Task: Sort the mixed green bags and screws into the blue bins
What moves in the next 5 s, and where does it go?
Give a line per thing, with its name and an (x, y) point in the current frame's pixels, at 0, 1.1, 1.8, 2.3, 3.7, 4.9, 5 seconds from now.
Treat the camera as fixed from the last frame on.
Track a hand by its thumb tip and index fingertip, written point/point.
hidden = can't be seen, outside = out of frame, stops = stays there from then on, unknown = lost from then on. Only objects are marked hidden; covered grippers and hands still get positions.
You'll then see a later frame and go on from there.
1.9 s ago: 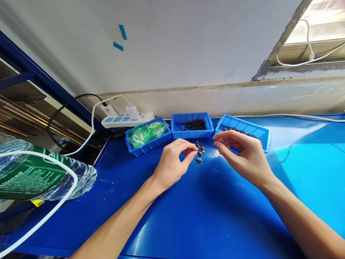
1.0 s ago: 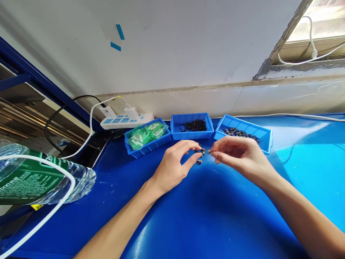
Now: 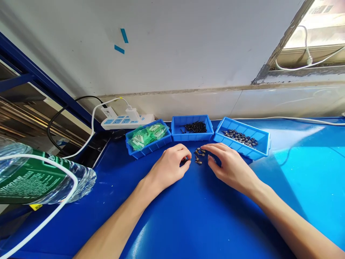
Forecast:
silver washer screw: hidden (200, 154) (175, 217) (175, 217) (175, 217) (179, 196) (180, 185)
silver washer screw: hidden hidden hidden (200, 157) (216, 148) hidden hidden
left hand: (187, 160)/(191, 163) (202, 153)/(193, 138) (190, 152)/(194, 152) (187, 154)/(191, 152) (201, 156)/(196, 163) (180, 195)/(182, 197) (183, 184)/(185, 187)
right hand: (209, 156)/(198, 149) (198, 161)/(198, 158) (208, 156)/(206, 157) (204, 161)/(199, 163) (217, 150)/(217, 149) (220, 142)/(217, 144) (220, 142)/(218, 144)

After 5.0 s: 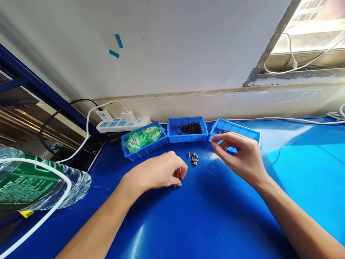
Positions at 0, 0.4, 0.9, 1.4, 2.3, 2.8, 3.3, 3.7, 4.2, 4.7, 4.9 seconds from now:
silver washer screw: (175, 186) (182, 174) (191, 158) (194, 157) hidden hidden hidden hidden hidden hidden hidden
silver washer screw: hidden hidden hidden hidden (186, 155) (191, 150) (195, 157) hidden hidden hidden hidden
left hand: (179, 184)/(180, 187) (181, 182)/(182, 185) (190, 160)/(187, 156) (196, 158)/(187, 156) (184, 158)/(189, 158) (191, 152)/(191, 146) (196, 156)/(193, 147) (192, 163)/(198, 162) (189, 158)/(194, 158) (198, 162)/(195, 160) (197, 158)/(190, 151)
right hand: (213, 143)/(211, 145) (210, 144)/(209, 145) (194, 159)/(192, 156) (194, 161)/(195, 159) (218, 138)/(216, 138) (198, 154)/(195, 150) (193, 162)/(194, 160) (230, 135)/(231, 131) (214, 140)/(215, 136) (208, 145)/(207, 142) (202, 150)/(202, 147)

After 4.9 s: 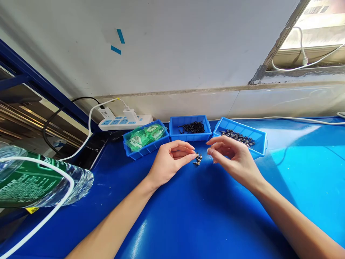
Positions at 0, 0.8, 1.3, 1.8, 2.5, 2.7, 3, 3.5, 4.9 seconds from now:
silver washer screw: hidden hidden (190, 158) (199, 156) hidden hidden hidden hidden hidden
silver washer screw: hidden hidden hidden hidden hidden hidden hidden (189, 160) (205, 156)
left hand: (200, 158)/(193, 151) (196, 162)/(203, 156) (187, 157)/(194, 159) (198, 158)/(193, 142) (194, 168)/(207, 164) (194, 165)/(203, 163) (193, 164)/(200, 162) (185, 159)/(196, 159) (195, 153)/(190, 152)
right hand: (205, 150)/(206, 147) (226, 139)/(228, 140) (221, 140)/(220, 140) (200, 160)/(198, 158) (243, 135)/(244, 134) (237, 134)/(236, 132) (229, 140)/(224, 140) (226, 141)/(221, 142) (198, 164)/(205, 160)

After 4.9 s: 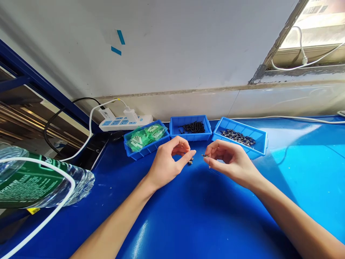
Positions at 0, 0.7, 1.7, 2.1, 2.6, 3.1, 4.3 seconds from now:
silver washer screw: hidden (190, 161) (198, 155) (201, 161) hidden hidden hidden
left hand: (195, 153)/(190, 152) (190, 162)/(196, 165) (198, 159)/(192, 146) (202, 163)/(196, 148) (192, 165)/(197, 167) (190, 163)/(197, 166) (203, 155)/(194, 150)
right hand: (199, 163)/(206, 159) (228, 137)/(224, 132) (200, 159)/(200, 155) (201, 165)/(201, 163) (233, 133)/(236, 140) (217, 143)/(214, 147) (201, 161)/(201, 159)

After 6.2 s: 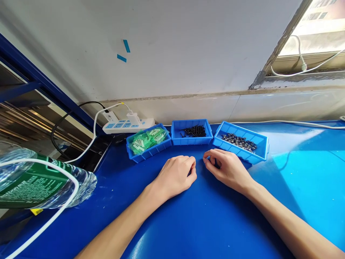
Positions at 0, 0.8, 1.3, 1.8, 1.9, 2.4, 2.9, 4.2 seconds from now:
blue plastic bin: (192, 132) (193, 135) (195, 145) (196, 146) (196, 148) (199, 142) (192, 121) (193, 131)
blue plastic bin: (240, 142) (240, 142) (240, 142) (240, 142) (240, 142) (240, 142) (242, 138) (222, 141)
bunch of black screws: (195, 131) (197, 135) (200, 151) (206, 165) (208, 169) (199, 175) stops
bunch of silver washer screws: (239, 142) (239, 142) (239, 142) (239, 142) (239, 142) (239, 142) (242, 141) (222, 144)
left hand: (191, 169)/(191, 175) (188, 149)/(196, 148) (200, 161)/(197, 162) (199, 164)/(203, 152) (200, 165)/(202, 155) (187, 161)/(205, 151) (181, 135)/(192, 135) (213, 161)/(201, 117)
right hand: (206, 160)/(203, 163) (214, 147)/(215, 136) (212, 154)/(222, 157) (213, 157)/(216, 162) (214, 157)/(214, 162) (218, 152)/(222, 160) (226, 141)/(231, 129) (216, 160)/(231, 121)

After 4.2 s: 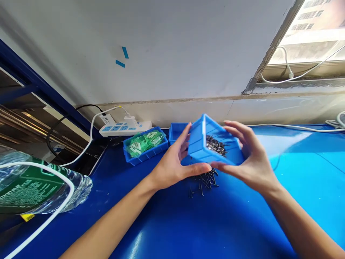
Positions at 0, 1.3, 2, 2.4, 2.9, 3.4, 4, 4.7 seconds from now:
blue plastic bin: (215, 144) (168, 147) (191, 140) (206, 125) (240, 140) (231, 140) stops
bunch of silver washer screws: (216, 146) hidden hidden (189, 161) stops
left hand: (208, 163)/(196, 121) (185, 159)/(169, 128) (203, 151)/(181, 115) (219, 144)/(191, 101) (211, 215)/(218, 175) (206, 161)/(210, 155) (157, 163)/(158, 171) (155, 168)/(152, 178)
right hand: (210, 161)/(223, 125) (191, 175)/(187, 153) (186, 182)/(183, 155) (196, 167)/(196, 145) (235, 149)/(231, 148) (225, 148)/(219, 145) (199, 143)/(182, 139) (153, 147)/(151, 149)

